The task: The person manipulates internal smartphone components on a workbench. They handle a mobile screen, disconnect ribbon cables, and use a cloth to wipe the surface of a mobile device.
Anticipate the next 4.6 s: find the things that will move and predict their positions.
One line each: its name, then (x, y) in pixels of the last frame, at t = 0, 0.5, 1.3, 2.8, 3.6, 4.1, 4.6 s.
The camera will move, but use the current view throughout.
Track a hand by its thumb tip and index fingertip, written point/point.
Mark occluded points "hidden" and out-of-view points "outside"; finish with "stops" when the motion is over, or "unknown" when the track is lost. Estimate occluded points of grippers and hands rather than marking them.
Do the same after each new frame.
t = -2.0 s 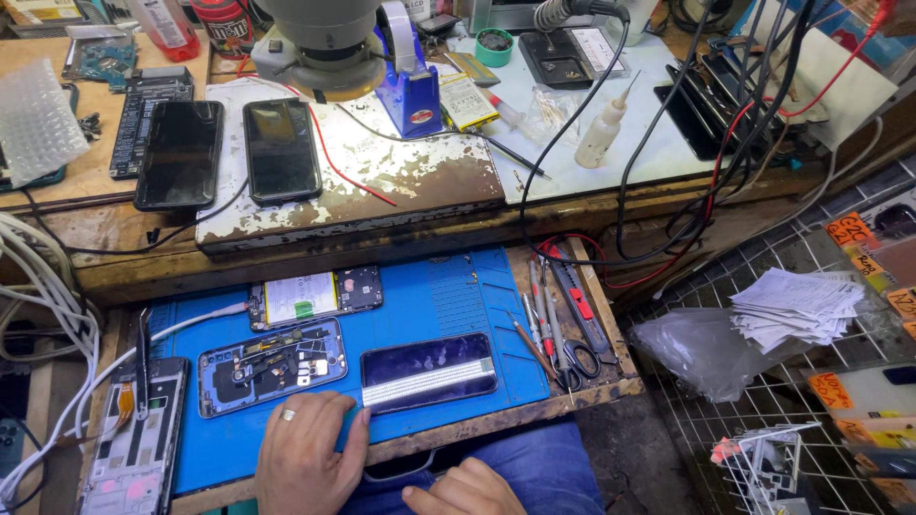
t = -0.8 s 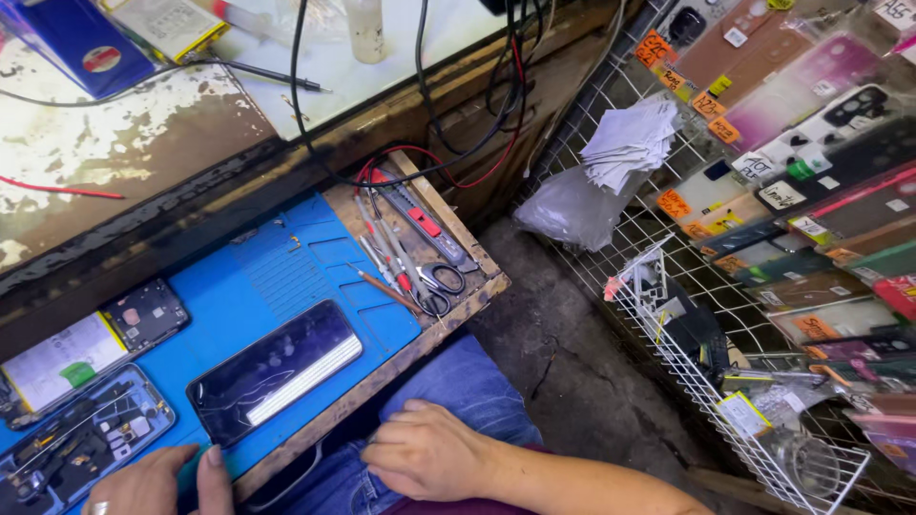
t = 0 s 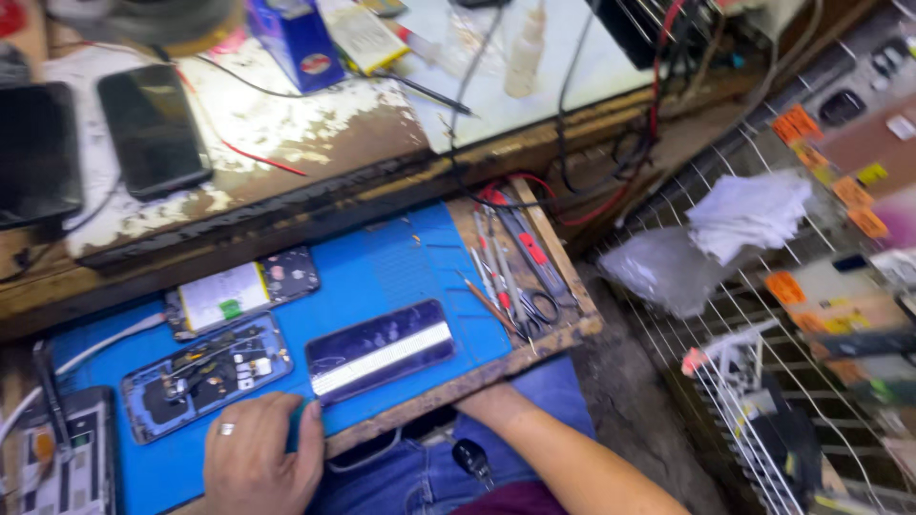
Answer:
blue cloth: hidden hidden hidden (463, 434) (484, 448) (467, 417) (442, 376)
wooden drawer with metal handle: hidden hidden (373, 441) (355, 474) stops
left hand: (314, 407)/(299, 401) (301, 403)/(285, 400) (295, 419)/(278, 423) (425, 410)/(422, 385) (454, 464)/(443, 435) (407, 432)/(391, 397) (349, 421)/(315, 354)
right hand: (441, 372)/(433, 346) (456, 320)/(461, 297) (420, 431)/(425, 403) (471, 403)/(455, 392) (518, 421)/(479, 417) (492, 383)/(476, 366) (436, 407)/(409, 372)

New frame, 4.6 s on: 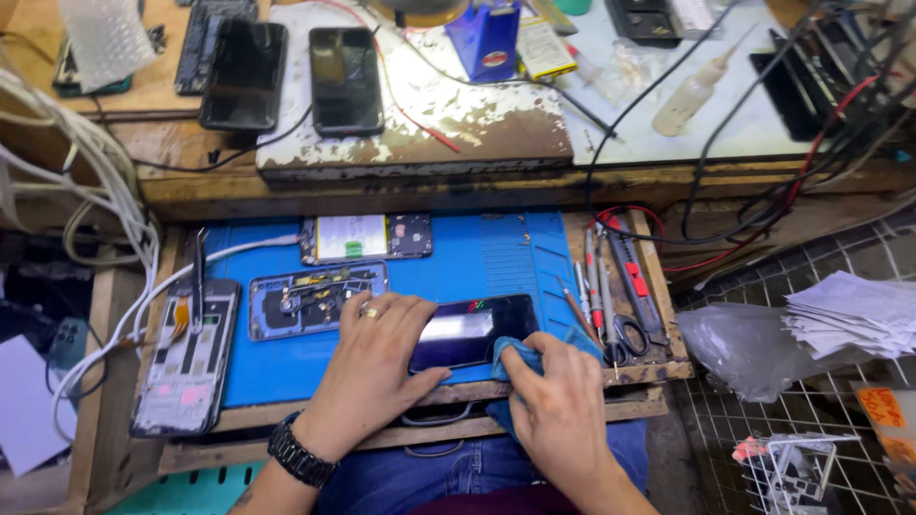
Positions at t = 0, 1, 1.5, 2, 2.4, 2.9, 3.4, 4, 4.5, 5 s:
black smartphone: (469, 333) (471, 365) (470, 362) (468, 366) (466, 366) (464, 365) (462, 363) (457, 360) (455, 363) (463, 355)
blue cloth: (532, 365) (511, 388) (526, 398) (518, 400) (516, 399) (498, 388) (467, 383) (470, 372) (490, 375) (577, 387)
left hand: (441, 378)/(430, 309) (456, 419)/(418, 365) (455, 420)/(415, 374) (454, 420)/(414, 377) (451, 420)/(414, 380) (451, 420)/(413, 380) (449, 420)/(414, 386) (448, 417)/(412, 388) (448, 419)/(411, 391) (450, 406)/(409, 361)
right hand: (518, 392)/(504, 351) (510, 403)/(495, 372) (540, 404)/(522, 370) (534, 401)/(513, 369) (533, 408)/(513, 373) (508, 395)/(488, 363) (493, 392)/(473, 361) (496, 385)/(472, 352) (503, 381)/(477, 346) (632, 384)/(620, 346)

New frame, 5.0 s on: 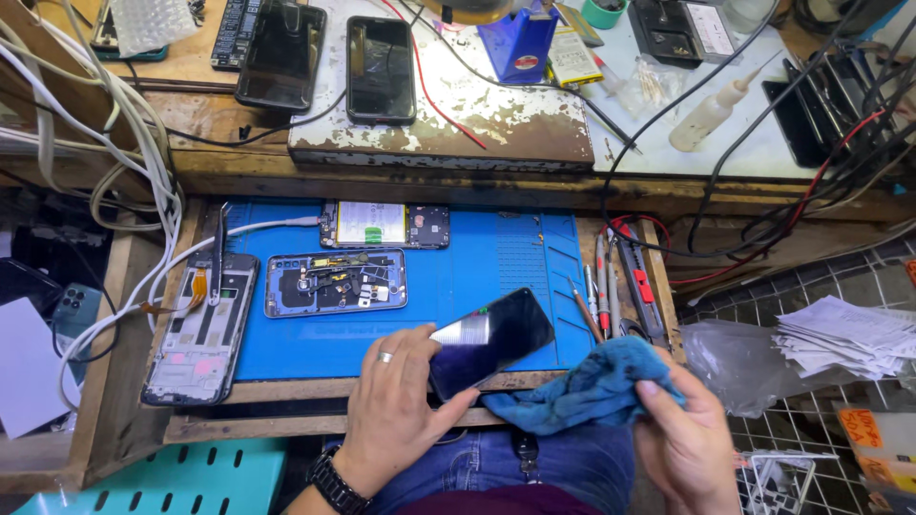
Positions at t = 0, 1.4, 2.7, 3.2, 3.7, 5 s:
black smartphone: (487, 343) (517, 343) (503, 340) (492, 340) stops
blue cloth: (590, 386) (625, 421) (530, 372) (516, 347) (512, 342) (527, 337)
left hand: (468, 392)/(433, 344) (626, 389)/(614, 392) (480, 392)/(459, 319) (483, 392)/(457, 333) stops
right hand: (645, 386)/(635, 349) (647, 428)/(619, 408) (522, 404)/(501, 377) (522, 373)/(507, 349) (524, 366)/(508, 344) (532, 365)/(513, 345)

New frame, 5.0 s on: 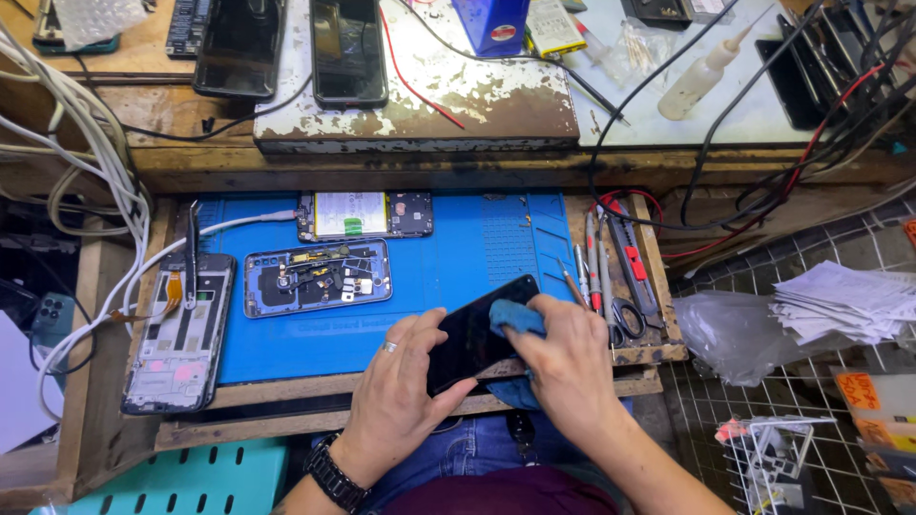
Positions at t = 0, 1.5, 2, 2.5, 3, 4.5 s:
black smartphone: (477, 335) (477, 336) (480, 331) (483, 315) stops
blue cloth: (515, 329) (502, 325) (561, 395) (541, 397) (532, 398) hidden
left hand: (471, 387)/(443, 325) (471, 386)/(445, 326) (467, 377)/(431, 316) (461, 356)/(448, 290) (461, 352)/(452, 292) (463, 351)/(454, 298)
right hand: (521, 357)/(502, 337) (522, 351)/(506, 330) (545, 426)/(544, 415) (494, 447)/(510, 389) (513, 440)/(511, 410) (552, 382)/(567, 357)

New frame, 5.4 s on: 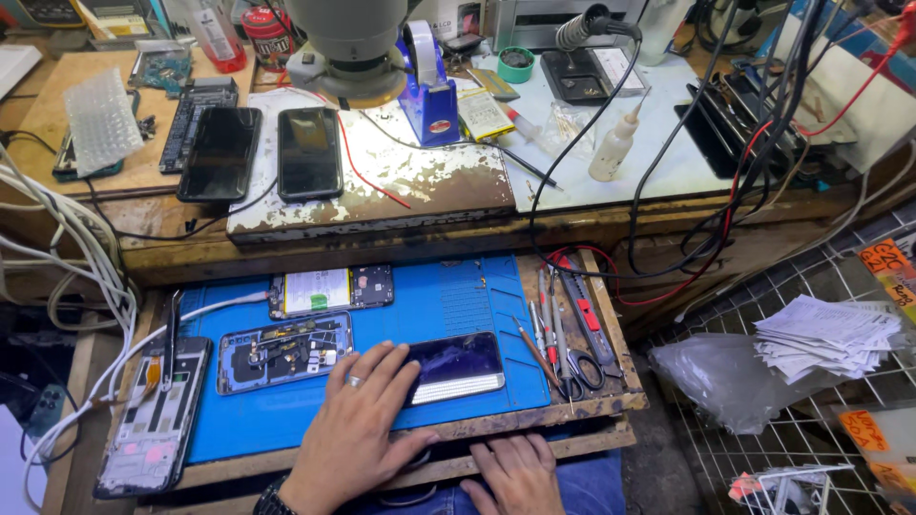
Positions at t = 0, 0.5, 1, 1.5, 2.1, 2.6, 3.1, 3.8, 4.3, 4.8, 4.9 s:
black smartphone: (442, 370) (442, 370) (438, 371) (438, 371) (428, 382) (431, 376) (428, 361) (438, 359) (418, 370) stops
left hand: (432, 428)/(409, 360) (423, 412)/(403, 344) (417, 414)/(392, 339) (419, 414)/(392, 337) (410, 427)/(380, 343) (415, 418)/(386, 338) (414, 405)/(386, 328) (417, 398)/(395, 323) (373, 438)/(349, 382) (334, 474)/(319, 445) (337, 476)/(320, 450)
right hand: (465, 483)/(475, 441) (480, 483)/(484, 465) (496, 410)/(496, 387) (479, 398)/(485, 368) (494, 412)/(499, 375) (484, 429)/(483, 395) (481, 428)/(479, 392) (475, 427)/(472, 391) (497, 428)/(504, 390) (512, 445)/(519, 415) (513, 448)/(519, 417)

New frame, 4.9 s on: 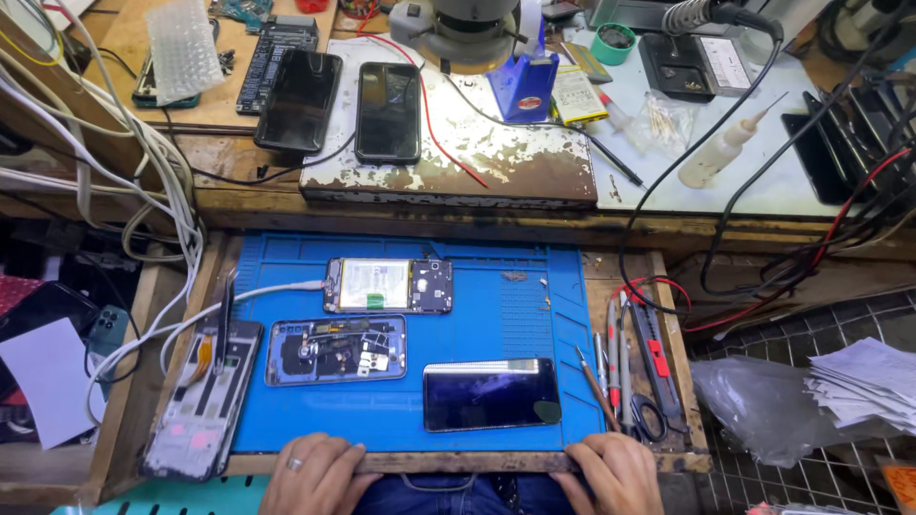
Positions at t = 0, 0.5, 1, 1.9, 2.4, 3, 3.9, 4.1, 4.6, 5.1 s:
black smartphone: (491, 393) (491, 393) (491, 393) (491, 393) (491, 393) (491, 393) (477, 376) stops
small white square wipe: hidden hidden (335, 241) (338, 242) (327, 248) (547, 411) (490, 395) (504, 382) (494, 387) (493, 385)
left hand: (371, 469)/(358, 442) (372, 470)/(359, 445) (372, 482)/(358, 452) (250, 439)/(160, 409) (244, 442)/(157, 419) (430, 466)/(414, 402) (456, 432)/(447, 356) stops
right hand: (557, 469)/(570, 441) (556, 466)/(565, 439) (557, 474)/(566, 449) (348, 245)/(351, 240) (332, 238)/(342, 237) (551, 415)/(557, 408) (490, 423)/(491, 380) (493, 421)/(501, 376) (485, 427)/(493, 378) (484, 428)/(490, 379)

